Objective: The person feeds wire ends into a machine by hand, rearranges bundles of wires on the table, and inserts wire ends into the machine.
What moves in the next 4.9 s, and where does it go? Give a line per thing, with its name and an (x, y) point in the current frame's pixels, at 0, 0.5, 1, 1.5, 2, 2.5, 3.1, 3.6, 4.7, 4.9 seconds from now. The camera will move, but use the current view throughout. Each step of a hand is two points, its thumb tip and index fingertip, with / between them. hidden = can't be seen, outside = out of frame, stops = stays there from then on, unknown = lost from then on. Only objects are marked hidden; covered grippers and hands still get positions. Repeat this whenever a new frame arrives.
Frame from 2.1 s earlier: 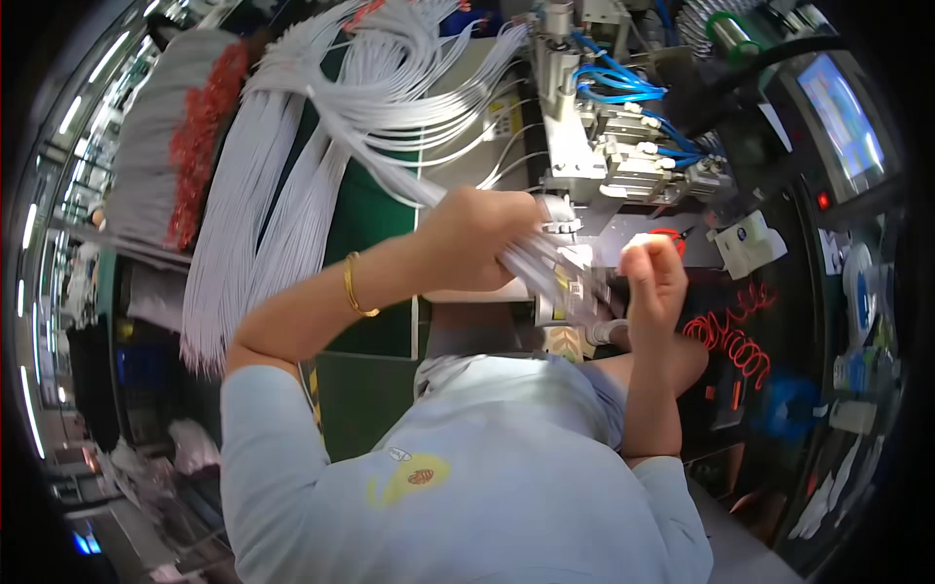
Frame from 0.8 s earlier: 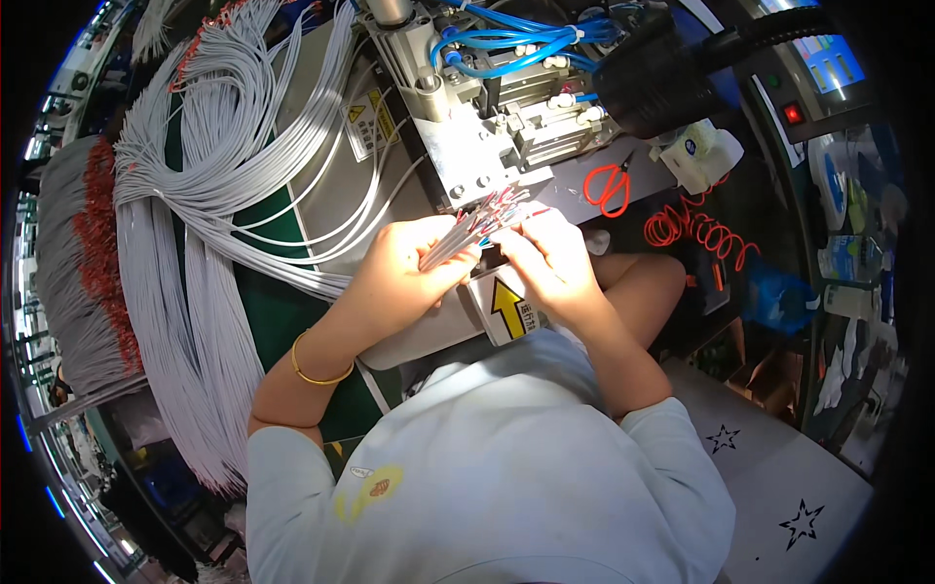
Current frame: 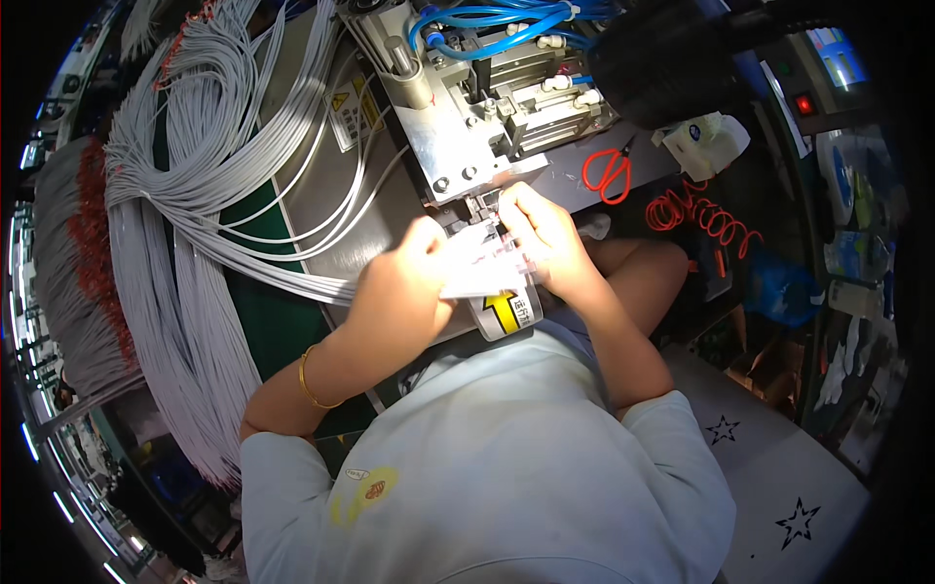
bundle of white wires: (470, 273) (463, 248) (450, 244) (460, 260) (449, 242) (466, 254) (450, 233) (440, 245) (444, 242) (453, 240)
left hand: (451, 282)/(454, 258) (466, 261)/(468, 229) (471, 255)/(466, 249) (466, 273)/(458, 261) (457, 251)/(455, 232) (446, 264)/(454, 229) (474, 259)/(486, 227) (461, 256)/(455, 251) (452, 255)/(442, 242) (443, 257)/(434, 245)
right hand: (501, 205)/(499, 212) (505, 208)/(508, 211) (492, 248)/(484, 232) (492, 261)/(487, 241) (507, 220)/(504, 222) (503, 212)/(508, 216) (514, 208)/(519, 209) (484, 246)/(477, 231) (510, 217)/(507, 222) (506, 211)/(508, 219)

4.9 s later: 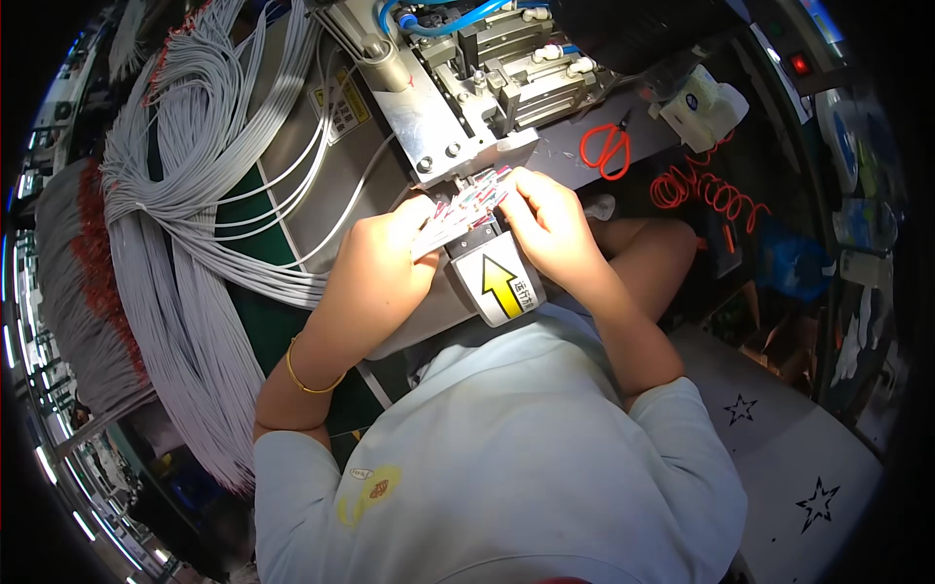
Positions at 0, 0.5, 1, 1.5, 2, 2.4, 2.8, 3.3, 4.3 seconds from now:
bundle of white wires: (449, 225) (476, 265) (473, 259) (439, 237) (444, 236) (437, 234) (448, 220) (474, 264) (440, 233)
left hand: (439, 243)/(430, 231) (456, 273)/(475, 223) (462, 250)/(472, 218) (460, 241)/(449, 235) (464, 242)/(458, 230) (458, 241)/(455, 229) (437, 234)/(435, 215) (466, 274)/(474, 224) (469, 247)/(456, 249)
right hand: (502, 192)/(505, 200) (500, 190)/(498, 195) (499, 198)/(504, 203) (491, 225)/(481, 209) (491, 235)/(484, 219) (484, 221)/(480, 211) (508, 188)/(507, 190) (499, 188)/(503, 184) (487, 218)/(482, 210)

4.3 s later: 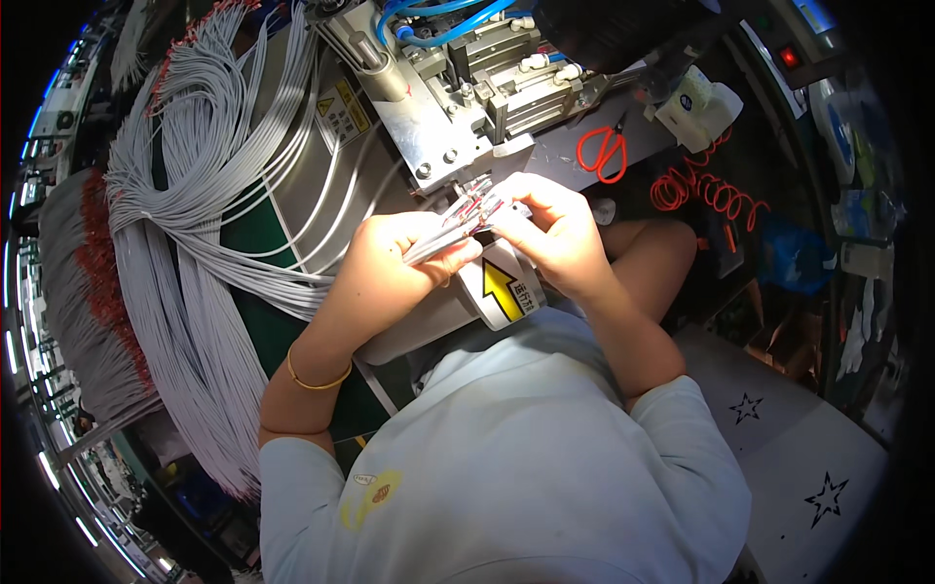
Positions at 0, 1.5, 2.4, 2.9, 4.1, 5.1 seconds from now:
bundle of white wires: (440, 238) (440, 235) (447, 228) (439, 218) (428, 238) (428, 235)
left hand: (468, 251)/(456, 254) (453, 243)/(450, 244) (428, 242)/(428, 232) (425, 233)/(422, 224) (443, 247)/(448, 245) (441, 243)/(445, 244)
right hand: (485, 223)/(480, 215) (482, 222)/(475, 213) (504, 198)/(501, 187) (498, 209)/(499, 206) (468, 240)/(465, 226) (483, 215)/(482, 206)

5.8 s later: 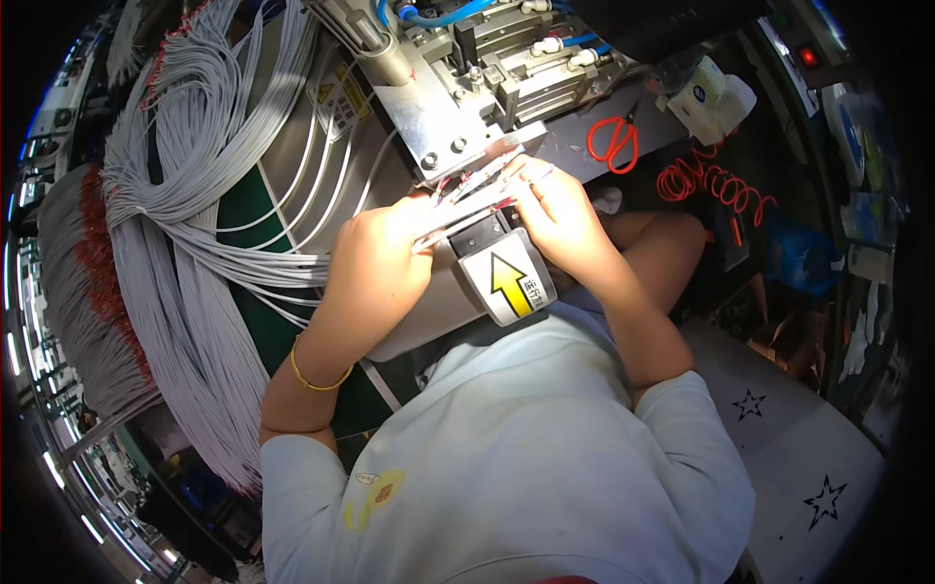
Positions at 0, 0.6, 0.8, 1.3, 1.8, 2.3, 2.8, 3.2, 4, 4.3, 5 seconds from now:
bundle of white wires: (450, 215) (451, 217) (453, 216) (444, 210) (408, 211) (443, 230) (448, 235) (443, 234) (480, 263) stops
left hand: (431, 236)/(432, 218) (431, 236)/(429, 219) (431, 236)/(430, 219) (424, 235)/(424, 216) (423, 245)/(424, 259) (468, 237)/(459, 244) (466, 244)/(456, 233) (467, 239)/(463, 235) (473, 271)/(487, 217) stops
right hand: (505, 184)/(507, 187) (509, 190)/(503, 180) (510, 184)/(506, 176) (525, 182)/(527, 172) (502, 210)/(500, 193) (479, 237)/(474, 222) (480, 235)/(473, 218) (480, 225)/(487, 225) (503, 183)/(509, 187) (503, 186)/(502, 177) (505, 187)/(510, 183)

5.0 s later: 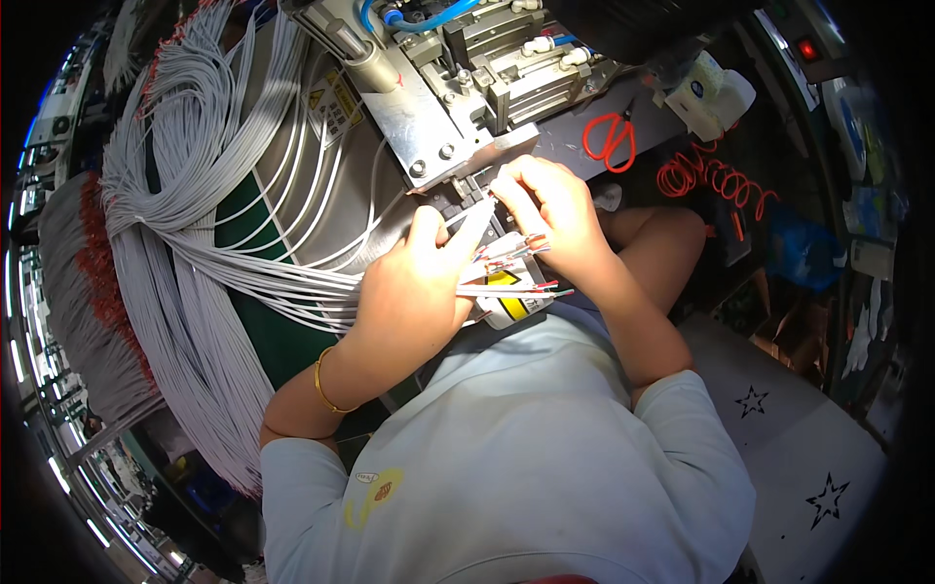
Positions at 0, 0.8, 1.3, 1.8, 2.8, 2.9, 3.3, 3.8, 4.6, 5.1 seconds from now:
bundle of white wires: (479, 272) (481, 272) (482, 271) (482, 271) (484, 273) (483, 273) (475, 254) (439, 237) stops
left hand: (471, 279)/(483, 215) (474, 281)/(483, 214) (473, 283)/(482, 215) (473, 283)/(482, 215) (472, 286)/(482, 216) (471, 283)/(482, 213) (466, 261)/(474, 207) (462, 245)/(457, 240) (458, 241)/(459, 234) (449, 243)/(436, 242)
right hand: (499, 190)/(504, 185) (494, 180)/(501, 182) (497, 182)/(502, 191) (495, 181)/(505, 180) (496, 179)/(502, 180) (497, 178)/(503, 184) (502, 195)/(504, 197) (482, 238)/(475, 225) (478, 227)/(475, 220) (506, 191)/(502, 201)

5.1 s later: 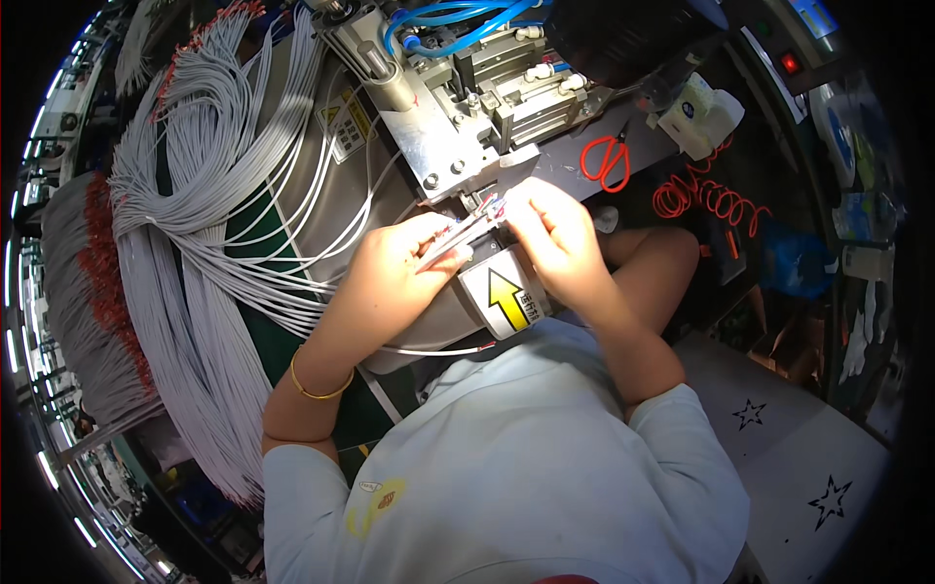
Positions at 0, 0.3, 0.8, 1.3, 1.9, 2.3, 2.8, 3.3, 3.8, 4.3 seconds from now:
left hand: (454, 255)/(442, 254) (439, 260)/(436, 244) (433, 262)/(433, 240) (449, 262)/(432, 269) (460, 267)/(453, 258) (467, 265)/(462, 253) (471, 259)/(461, 256) (474, 264)/(468, 257) (462, 258)/(459, 259) (440, 254)/(439, 241)
right hand: (509, 206)/(505, 216) (501, 206)/(505, 208) (501, 211)/(501, 206) (479, 226)/(486, 216) (483, 250)/(476, 238) (480, 250)/(476, 239) (483, 250)/(483, 235) (488, 248)/(485, 235) (479, 236)/(472, 233) (504, 208)/(506, 213)

